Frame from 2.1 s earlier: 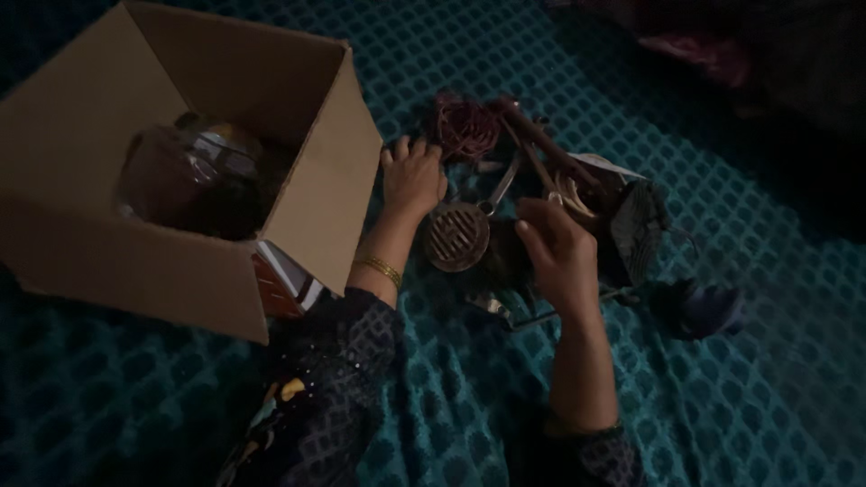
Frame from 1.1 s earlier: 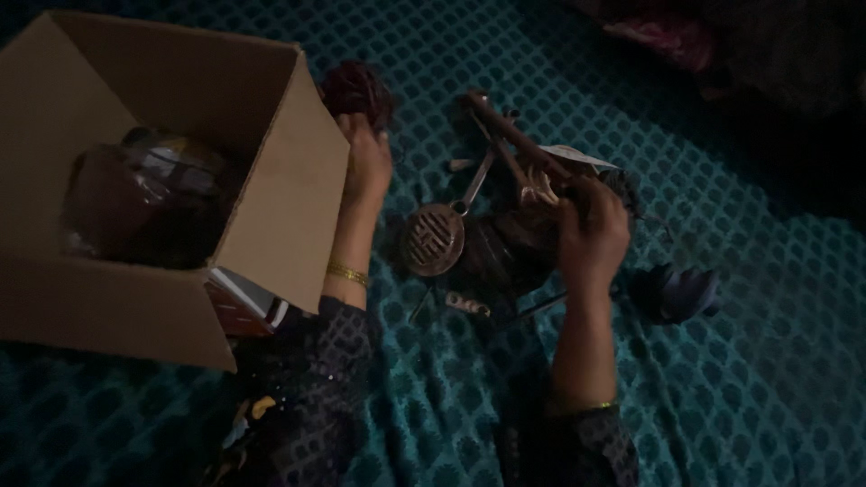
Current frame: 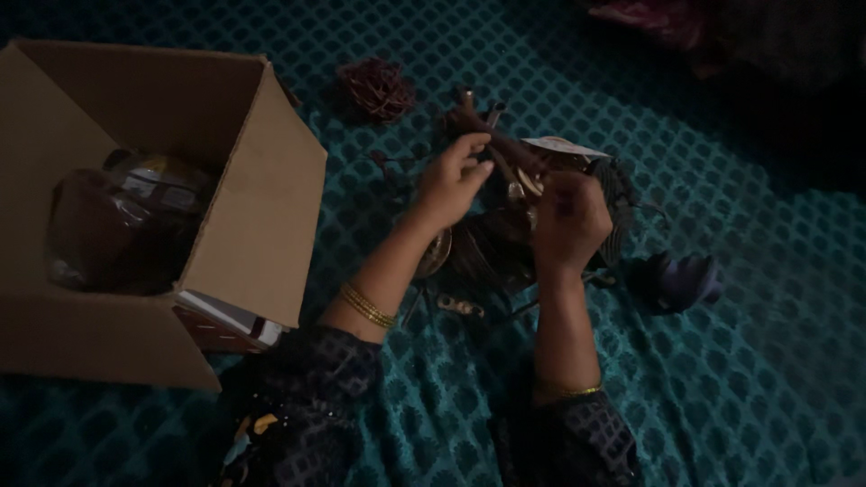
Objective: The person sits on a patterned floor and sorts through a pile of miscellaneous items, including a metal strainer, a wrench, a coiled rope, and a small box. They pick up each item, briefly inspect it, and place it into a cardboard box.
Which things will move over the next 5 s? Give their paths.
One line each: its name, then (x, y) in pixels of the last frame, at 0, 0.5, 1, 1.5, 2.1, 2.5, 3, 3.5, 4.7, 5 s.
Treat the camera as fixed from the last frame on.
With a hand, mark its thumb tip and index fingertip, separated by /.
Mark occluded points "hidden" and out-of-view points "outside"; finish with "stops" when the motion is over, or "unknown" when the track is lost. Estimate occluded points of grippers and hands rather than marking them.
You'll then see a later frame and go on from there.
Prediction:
reddish-brown pipe: (511, 149) (516, 145) (475, 116) (561, 176) (581, 265) (582, 292) (424, 175) (458, 145) (402, 185) (467, 177)
left hand: (491, 164)/(487, 135) (497, 182)/(492, 145) (461, 115)/(462, 81) (538, 191)/(560, 151) (584, 255)/(623, 248) (576, 284)/(599, 278) (415, 91)/(422, 94) (503, 149)/(499, 143) (328, 76)/(336, 47) (519, 169)/(513, 159)
right hand: (550, 175)/(554, 175) (552, 181)/(552, 166) (574, 180)/(569, 157) (511, 201)/(513, 176) (541, 185)/(534, 160) (529, 201)/(537, 180) (428, 253)/(434, 225) (486, 222)/(494, 222) (455, 255)/(461, 249) (507, 219)/(520, 183)

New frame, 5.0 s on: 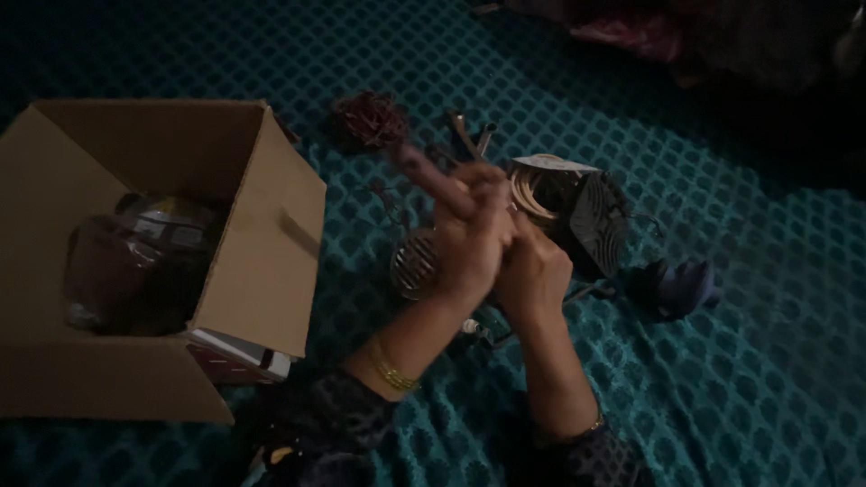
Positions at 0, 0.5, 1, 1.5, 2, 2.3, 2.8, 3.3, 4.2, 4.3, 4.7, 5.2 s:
reddish-brown pipe: (456, 199) (384, 172) (572, 133) (396, 49) (193, 125) (185, 85) (89, 145) (21, 188) (119, 194) (129, 194) (168, 197) (168, 197)
metal trowel: (555, 162) (555, 162) (555, 162) (555, 162) (555, 162) (555, 162) (555, 162) (555, 162) (555, 162) (555, 162) (555, 162) (574, 162)
left hand: (505, 187)/(498, 179) (428, 165)/(435, 147) (552, 242)/(537, 164) (425, 154)/(385, 80) (290, 124)/(233, 87) (295, 153)/(230, 54) (28, 174)/(111, 160) outside (155, 135)/(163, 110) (239, 206)/(231, 171) (552, 296)/(529, 286) (548, 174)/(550, 149)
right hand: (500, 235)/(509, 200) (457, 268)/(467, 262) (491, 243)/(495, 217) (506, 232)/(508, 206) (513, 231)/(513, 219) (526, 224)/(526, 209) (545, 219)/(542, 203) (528, 224)/(528, 208) (537, 221)/(538, 206) (559, 214)/(558, 201) (613, 203)/(609, 196) (657, 200)/(651, 191)

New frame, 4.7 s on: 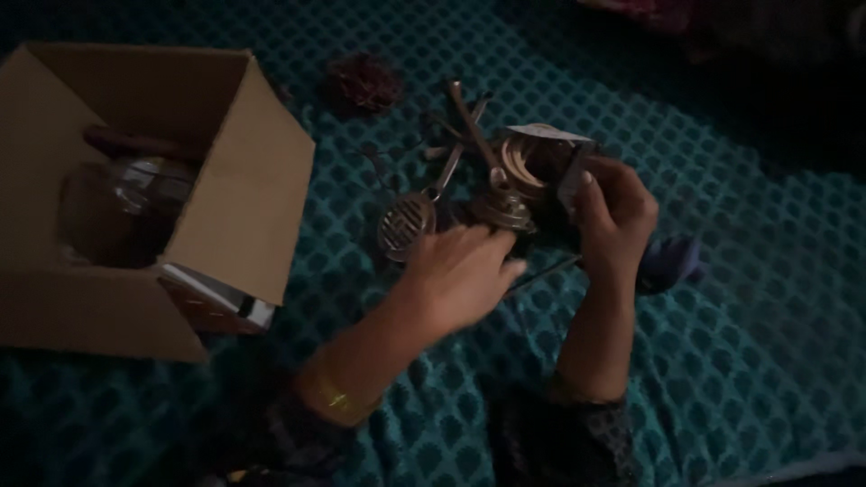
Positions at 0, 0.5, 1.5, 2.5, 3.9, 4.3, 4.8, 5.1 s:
metal trowel: (548, 133) (558, 133) (407, 124) (419, 166) (552, 158) (521, 177) (543, 149) (558, 151)
left hand: (520, 264)/(500, 254) (531, 146)/(533, 119) (383, 141)/(385, 169) (384, 137)/(385, 143) (493, 230)/(508, 207) (488, 247)/(492, 228) (450, 197)/(471, 162) (459, 203)/(487, 176)
right hand: (587, 171)/(585, 164) (632, 169)/(628, 160) (478, 205)/(464, 190) (517, 227)/(502, 223) (485, 239)/(496, 144) (524, 194)/(561, 126) (484, 202)/(496, 150) (517, 198)/(539, 132)

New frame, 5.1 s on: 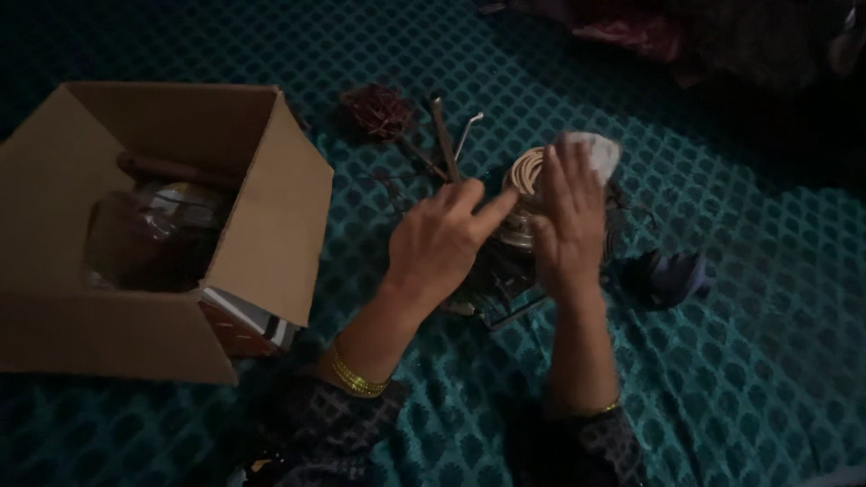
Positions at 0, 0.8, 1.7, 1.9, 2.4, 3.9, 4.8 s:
metal trowel: (579, 165) (605, 178) (389, 98) (457, 59) (462, 54) (230, 149) hidden
left hand: (480, 213)/(509, 188) (516, 229)/(505, 216) (345, 130)/(343, 93) (481, 173)/(459, 104) (484, 179)/(465, 142) (502, 134)/(530, 125) (443, 143)/(454, 133)
right hand: (538, 209)/(559, 147) (585, 185)/(564, 182) (445, 229)/(433, 239) (524, 189)/(491, 205) (478, 223)/(491, 181) (286, 145)/(303, 145) (496, 163)/(490, 149)

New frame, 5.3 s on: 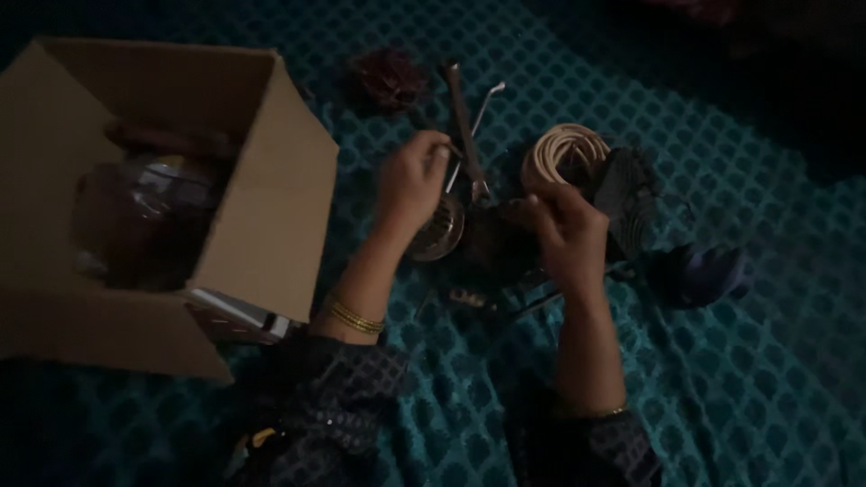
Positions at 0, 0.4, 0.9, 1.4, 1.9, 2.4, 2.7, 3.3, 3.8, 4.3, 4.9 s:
long rusty ring wrench: (464, 130) (460, 132) (458, 133) (452, 130) (634, 149) (617, 141) (657, 249) (627, 195) (638, 178) (493, 114) (489, 166)
left hand: (445, 150)/(446, 142) (476, 192)/(479, 183) (477, 183)/(475, 184) (455, 162)/(455, 154) (569, 230)/(576, 213) (550, 267)/(552, 257) (550, 303)/(553, 303) (548, 193)/(538, 219) (541, 177)/(543, 152) (492, 133)/(517, 156) (384, 98)/(410, 84)
right hand: (535, 196)/(533, 187) (535, 194)/(531, 187) (525, 199)/(523, 193) (534, 193)/(531, 186) (595, 181)/(581, 155) (576, 200)/(557, 182) (772, 207)/(744, 195) (600, 183)/(580, 169) (522, 204)/(530, 171) (489, 248)/(488, 254) (596, 207)/(581, 229)

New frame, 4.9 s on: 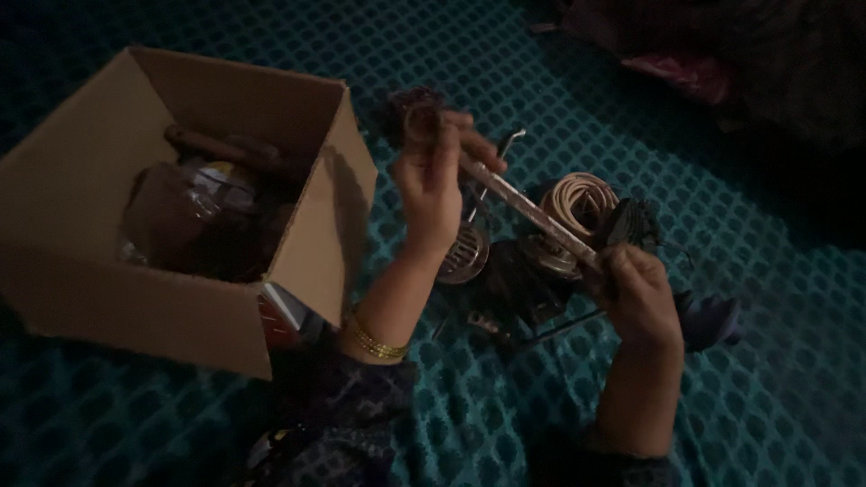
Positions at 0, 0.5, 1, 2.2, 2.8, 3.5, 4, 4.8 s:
long rusty ring wrench: (520, 202) (577, 223) (645, 283) (611, 239) (600, 200) (606, 196) (646, 234) (585, 185)
left hand: (449, 130)/(471, 121) (501, 148)/(532, 144) (563, 262)/(574, 258) (510, 155)/(517, 175) (452, 131)/(482, 107) (473, 131)/(483, 107) (522, 166)/(532, 139) (475, 138)/(439, 93)
right hand: (618, 249)/(602, 269) (707, 240)/(680, 243) (799, 297)/(762, 285) (739, 248)/(729, 237) (753, 262)/(745, 249) (761, 260)/(746, 261) (795, 293)/(769, 291) (718, 267)/(705, 261)

